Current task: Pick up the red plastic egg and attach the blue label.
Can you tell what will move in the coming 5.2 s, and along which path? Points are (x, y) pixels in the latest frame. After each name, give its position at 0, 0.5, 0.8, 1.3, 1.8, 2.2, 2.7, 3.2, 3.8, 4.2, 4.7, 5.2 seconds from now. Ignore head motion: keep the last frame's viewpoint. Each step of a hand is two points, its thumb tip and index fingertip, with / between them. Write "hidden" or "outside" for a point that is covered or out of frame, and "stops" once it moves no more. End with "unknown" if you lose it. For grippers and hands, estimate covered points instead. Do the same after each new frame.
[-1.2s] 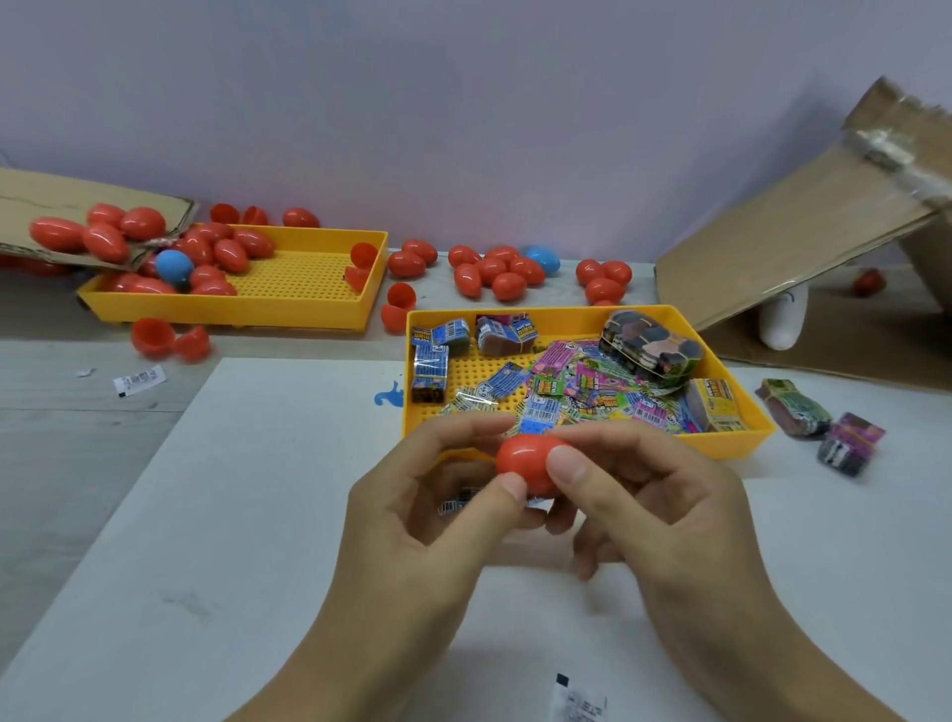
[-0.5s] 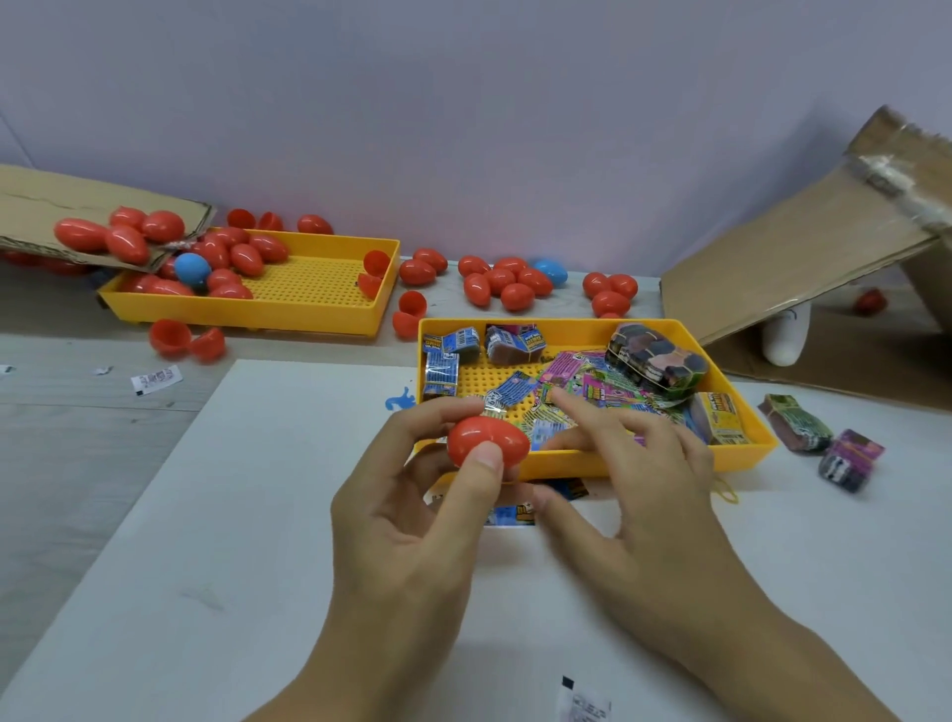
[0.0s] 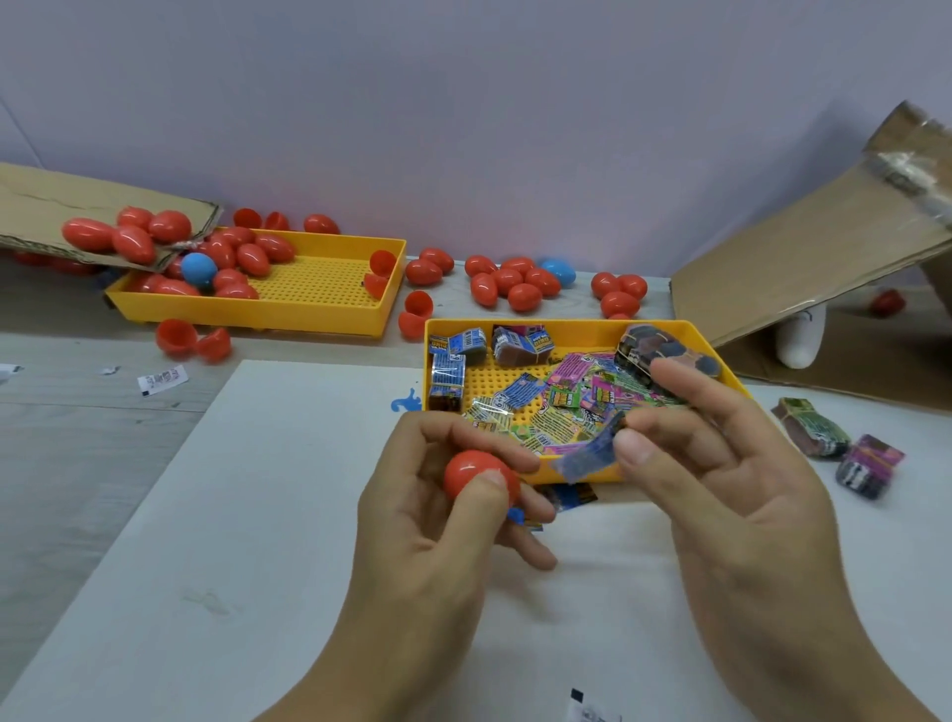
red plastic egg: (480, 478) (486, 509) (476, 509) (486, 513) (483, 504) (492, 513) (492, 509) (491, 512) (517, 491) (543, 483) (546, 488) (546, 490)
blue printed sleeve label: (592, 451) (556, 468) (536, 475) (545, 489) (541, 482) (554, 487) (583, 512) (592, 510) (578, 486) (590, 485) (588, 484) (590, 493)
left hand: (500, 478)/(511, 463) (565, 491)/(563, 508) (582, 500)/(544, 499) (591, 520)/(562, 509) (583, 517)/(572, 503) (590, 521)/(576, 511) (563, 510)/(572, 536) (560, 499)/(572, 525) (537, 501)/(566, 441) (542, 479)/(558, 427) (588, 522)/(574, 454) (563, 512)/(563, 438)
right hand: (629, 452)/(649, 367) (593, 469)/(609, 409) (578, 498)/(539, 485) (577, 506)/(546, 499) (580, 522)/(546, 495) (577, 514)/(565, 511) (586, 513)/(569, 518) (634, 514)/(548, 502) (598, 497)/(571, 502) (610, 489)/(588, 498) (584, 507)/(582, 498) (617, 462)/(605, 479)

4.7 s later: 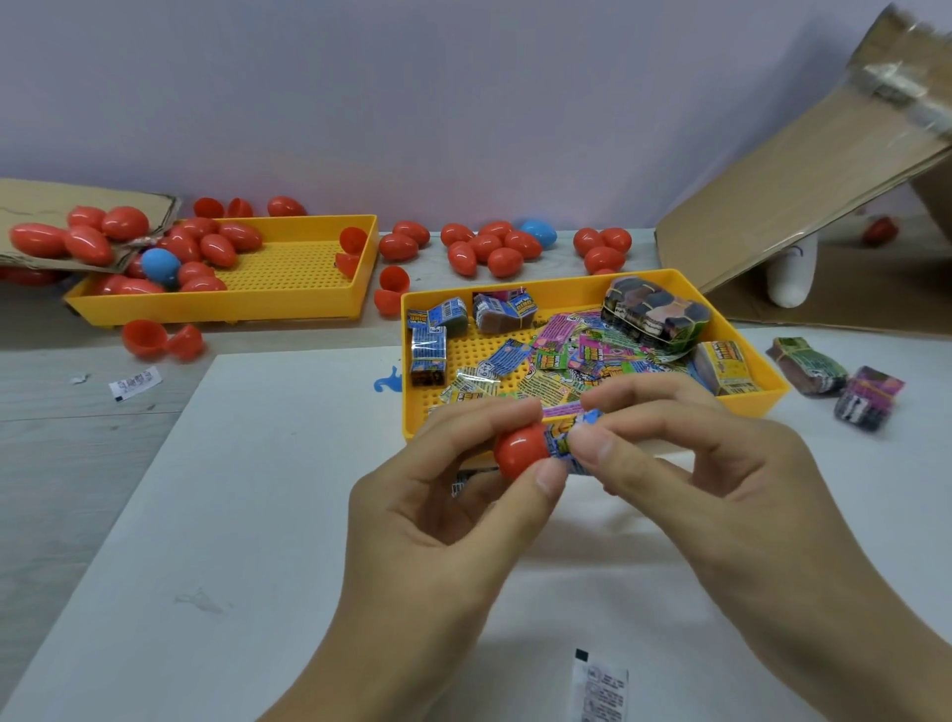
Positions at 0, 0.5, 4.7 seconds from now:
red plastic egg: (530, 451) (530, 454) (552, 447)
left hand: (576, 481)/(556, 413) (549, 474)/(543, 397) (559, 492)/(547, 409)
right hand: (567, 466)/(567, 457) (599, 416)/(590, 436) (560, 479)/(549, 433)

